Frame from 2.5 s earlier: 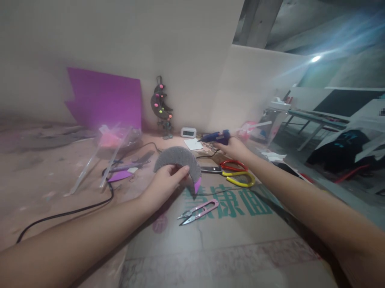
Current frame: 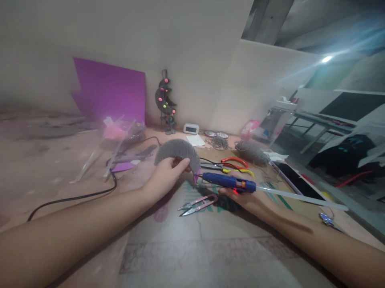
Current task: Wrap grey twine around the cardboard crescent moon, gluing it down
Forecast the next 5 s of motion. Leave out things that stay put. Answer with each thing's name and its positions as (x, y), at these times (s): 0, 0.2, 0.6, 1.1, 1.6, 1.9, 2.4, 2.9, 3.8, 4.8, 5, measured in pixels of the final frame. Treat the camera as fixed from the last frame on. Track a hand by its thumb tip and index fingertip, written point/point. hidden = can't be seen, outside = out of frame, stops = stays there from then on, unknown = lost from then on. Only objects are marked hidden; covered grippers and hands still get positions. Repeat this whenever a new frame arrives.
blue hot glue gun: hidden (230, 182) (231, 182) (231, 181) (232, 180) (233, 179) (233, 178) (234, 177) (243, 152) (212, 135) (216, 136)

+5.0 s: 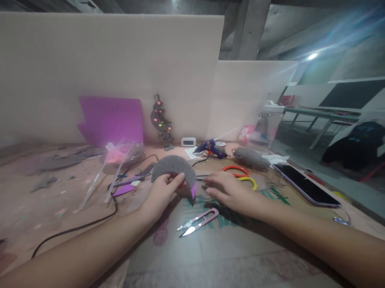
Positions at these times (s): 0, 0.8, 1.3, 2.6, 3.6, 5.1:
twine-wrapped crescent moon: (176, 164) (177, 167) (180, 170) (182, 171) (187, 171) (186, 168)
left hand: (187, 173)/(186, 183) (189, 180)/(188, 190) (193, 184)/(194, 189) (194, 187)/(195, 195) (197, 186)/(194, 196) (197, 188)/(193, 197)
right hand: (206, 189)/(203, 181) (209, 186)/(206, 190) (210, 179)/(210, 183) (205, 189)/(206, 193) (204, 190)/(210, 198) (203, 192)/(205, 198)

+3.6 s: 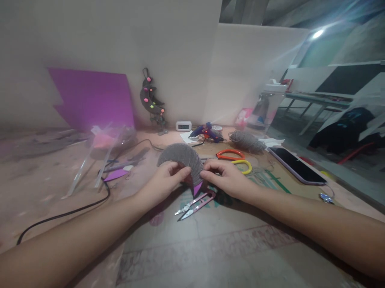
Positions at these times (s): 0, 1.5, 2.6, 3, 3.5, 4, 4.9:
twine-wrapped crescent moon: (182, 154) (181, 151) (181, 152) (178, 151) (173, 149) stops
pink thread snips: (197, 204) (197, 204) (197, 204) (197, 204) (194, 203) (207, 180) (207, 172)
left hand: (193, 168)/(190, 179) (193, 170)/(188, 180) (193, 169)/(186, 181) (192, 168)/(184, 181) (188, 165)/(178, 177) (185, 162)/(175, 175) (186, 166)/(177, 177)
right hand: (200, 173)/(206, 180) (199, 175)/(201, 180) (201, 173)/(203, 167) (204, 187)/(199, 184) (195, 210)/(191, 198) (208, 181)/(203, 178) (202, 180)/(205, 172)

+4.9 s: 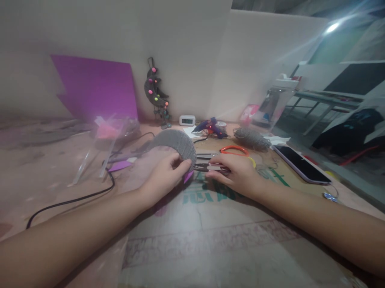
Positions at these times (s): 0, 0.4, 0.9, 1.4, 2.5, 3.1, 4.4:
twine-wrapped crescent moon: (176, 140) (176, 140) (177, 141) (173, 140) (181, 154) (183, 149) (174, 139)
pink thread snips: (211, 167) (210, 166) (211, 166) (202, 187) (203, 192) stops
left hand: (190, 160)/(181, 171) (189, 159)/(180, 169) (190, 159)/(180, 169) (186, 152)/(177, 166) (196, 163)/(195, 174) (191, 158)/(190, 170) (189, 153)/(184, 159)
right hand: (206, 174)/(210, 166) (207, 172)/(210, 165) (208, 171)/(210, 165) (202, 189)/(201, 180) (207, 173)/(208, 178) (206, 172)/(207, 175) (210, 166)/(214, 165)

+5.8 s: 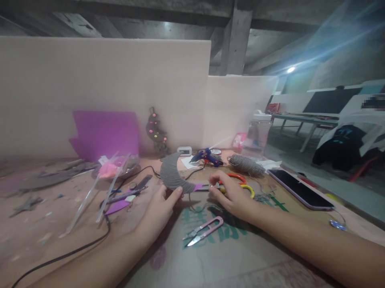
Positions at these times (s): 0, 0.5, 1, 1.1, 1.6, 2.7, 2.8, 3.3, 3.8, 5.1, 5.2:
twine-wrapped crescent moon: (170, 173) (172, 175) (174, 176) (174, 175) (176, 176) (176, 176) (176, 176) (178, 176) (178, 178) (172, 176) (172, 176)
blue hot glue gun: (206, 156) (206, 156) (206, 156) (204, 156) (205, 156) (234, 160) (232, 160) (200, 155) hidden (225, 197) (225, 196)
left hand: (185, 186)/(181, 191) (185, 187)/(182, 193) (185, 187)/(184, 194) (185, 187)/(185, 192) (186, 188)/(187, 189) (186, 188)/(188, 185) (186, 188)/(188, 185) (187, 189)/(189, 184) (187, 190)/(190, 185) (181, 185)/(181, 192) (182, 186)/(182, 190)
right hand: (211, 187)/(210, 183) (225, 171)/(221, 161) (217, 166)/(214, 155) (214, 163)/(212, 153) (204, 161)/(205, 160) (224, 167)/(223, 168) (222, 167)/(220, 169) (194, 163)/(198, 168) unknown

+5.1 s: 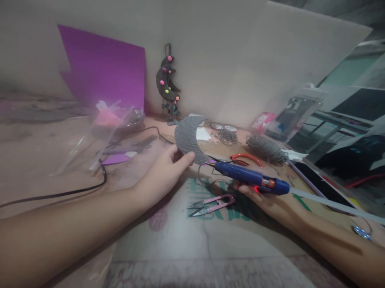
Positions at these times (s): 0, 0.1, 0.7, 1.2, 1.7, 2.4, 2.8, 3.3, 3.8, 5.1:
right hand: (235, 183)/(236, 185) (235, 183)/(238, 183) (233, 182)/(236, 184) (231, 183)/(236, 186) (233, 181)/(233, 183) (235, 180)/(232, 176) (235, 178)/(233, 178) (237, 175)/(236, 176) (239, 174)/(240, 177) (240, 175)/(237, 177)

